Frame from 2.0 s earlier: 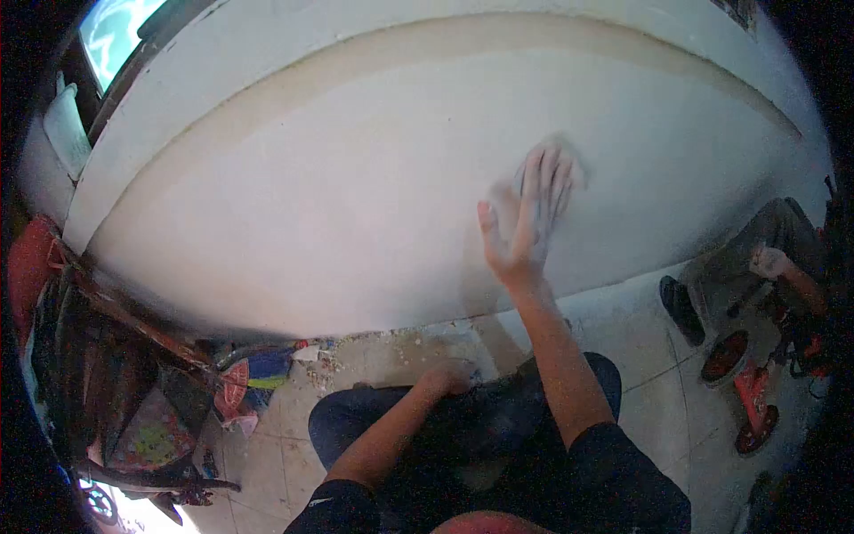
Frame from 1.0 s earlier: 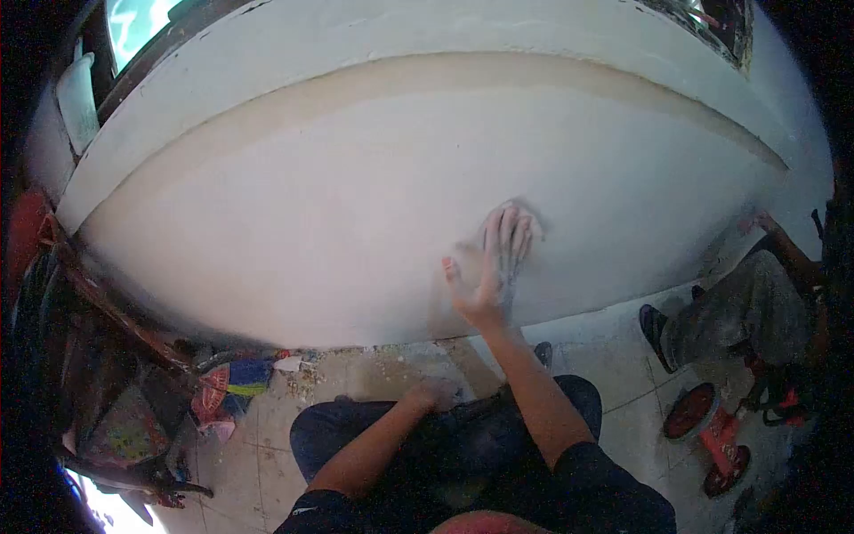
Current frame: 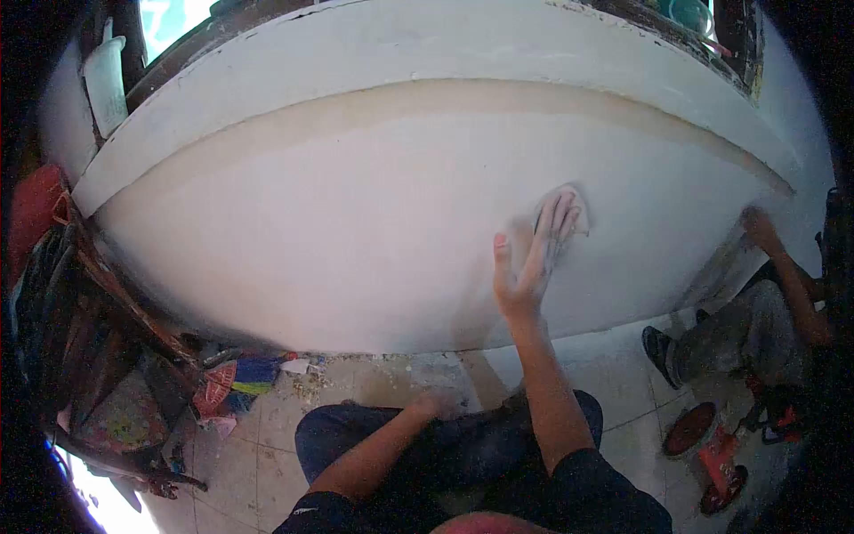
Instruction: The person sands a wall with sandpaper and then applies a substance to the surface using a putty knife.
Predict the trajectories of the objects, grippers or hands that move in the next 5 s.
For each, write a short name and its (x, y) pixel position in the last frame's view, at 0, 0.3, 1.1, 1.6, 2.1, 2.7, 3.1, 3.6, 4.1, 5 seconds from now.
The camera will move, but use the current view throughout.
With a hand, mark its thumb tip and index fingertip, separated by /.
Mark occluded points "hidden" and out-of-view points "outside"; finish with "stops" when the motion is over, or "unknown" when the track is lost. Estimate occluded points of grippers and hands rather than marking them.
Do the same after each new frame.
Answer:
folded piece of sandpaper: (566, 211) (543, 227) (530, 240) (531, 229) (534, 237) (534, 237) hidden hidden hidden (535, 235)
left hand: (454, 401)/(460, 394) (457, 407)/(456, 400) (382, 310)/(371, 298) outside outside outside outside outside outside outside
right hand: (493, 234)/(555, 193) (471, 256)/(523, 210) (466, 266)/(515, 219) (467, 266)/(512, 214) (476, 264)/(522, 218) (475, 262)/(518, 218) unknown

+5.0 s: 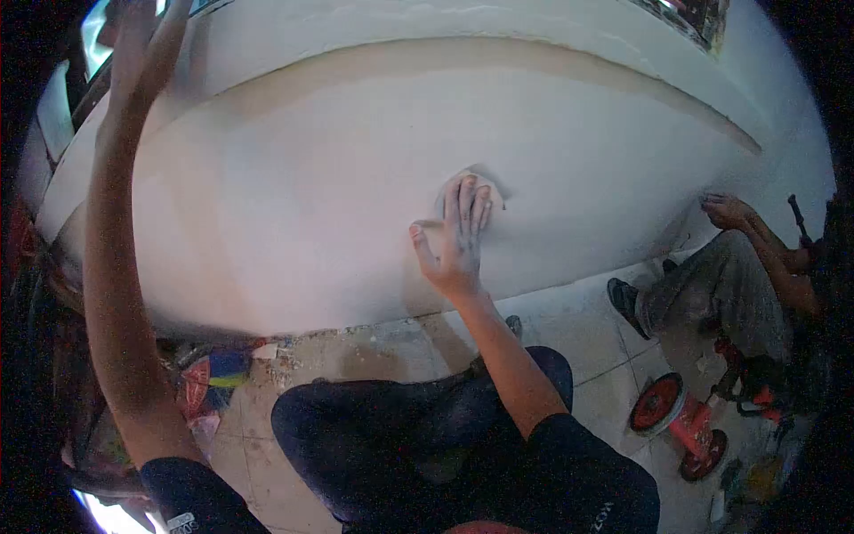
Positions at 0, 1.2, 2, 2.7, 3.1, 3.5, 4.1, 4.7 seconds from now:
folded piece of sandpaper: (475, 192) hidden (463, 217) (472, 179) (458, 207) (499, 179) (478, 179) (469, 192)
left hand: outside (419, 370)/(411, 355) (414, 372)/(406, 359) outside outside (188, 15)/(161, 8) outside outside

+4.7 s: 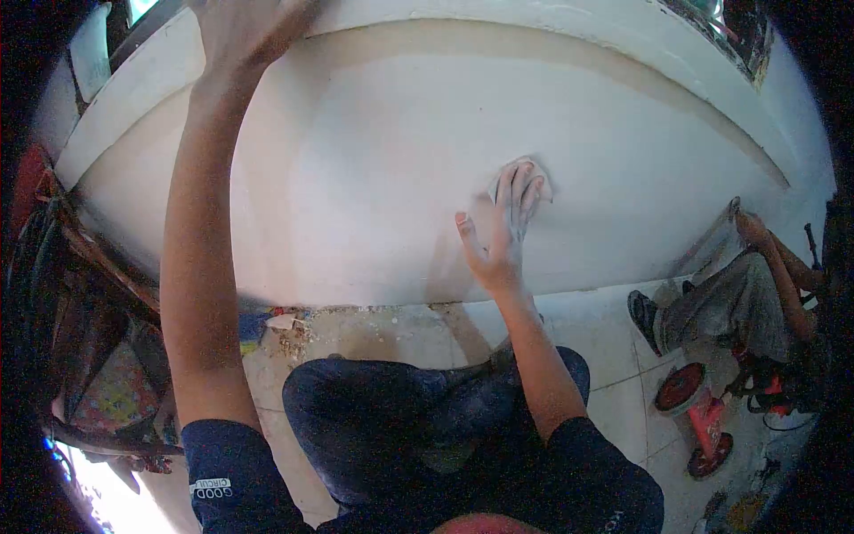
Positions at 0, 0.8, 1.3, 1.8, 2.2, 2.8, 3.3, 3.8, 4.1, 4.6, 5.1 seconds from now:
folded piece of sandpaper: (526, 182) (525, 181) (527, 181) (528, 181) (495, 211) (545, 155) (518, 195) stops

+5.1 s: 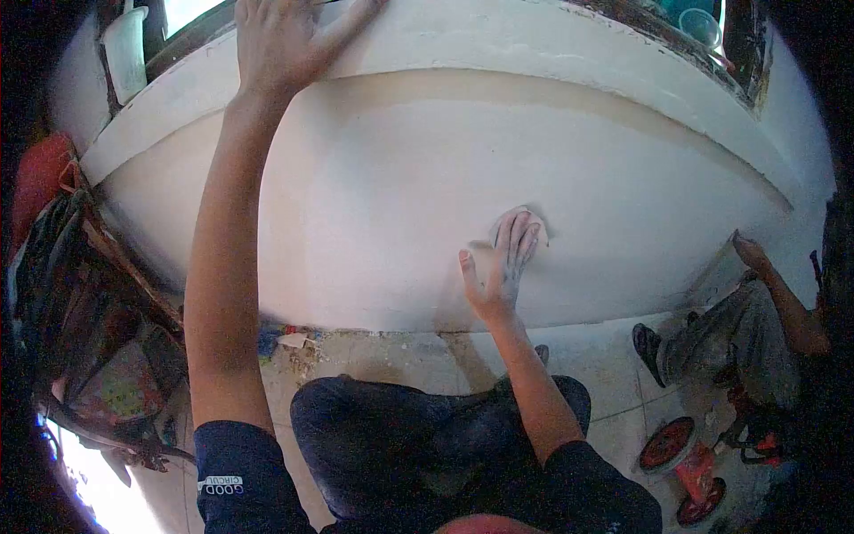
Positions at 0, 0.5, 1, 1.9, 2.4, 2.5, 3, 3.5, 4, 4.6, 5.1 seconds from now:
folded piece of sandpaper: (523, 230) (535, 212) (530, 220) (526, 223) hidden hidden hidden (546, 202) (559, 192) (518, 221) (506, 239)
left hand: outside outside outside outside outside outside outside (284, 2)/outside (278, 4)/outside (283, 1)/outside (276, 2)/outside
right hand: (465, 251)/(512, 211) (476, 233)/(524, 194) (471, 242)/(515, 203) (467, 243)/(513, 205) unknown

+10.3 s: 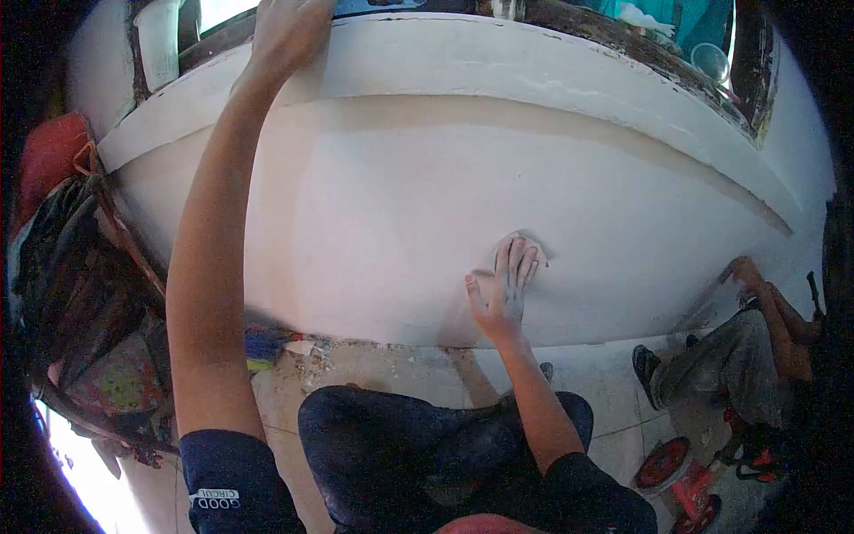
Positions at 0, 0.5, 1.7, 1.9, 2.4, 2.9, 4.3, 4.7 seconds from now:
folded piece of sandpaper: (524, 252) (524, 252) (528, 247) (527, 247) (529, 248) (563, 222) (554, 231) (558, 235)
smartphone: (382, 5) (383, 6) outside outside outside outside hidden hidden
left hand: outside outside outside outside outside outside (458, 392)/(456, 382) (458, 396)/(458, 388)
right hand: (471, 275)/(506, 238) (472, 274)/(507, 238) (478, 270)/(513, 231) (478, 271)/(512, 232) (478, 271)/(512, 232) (505, 238)/(551, 204) (504, 251)/(547, 223) (502, 253)/(550, 226)

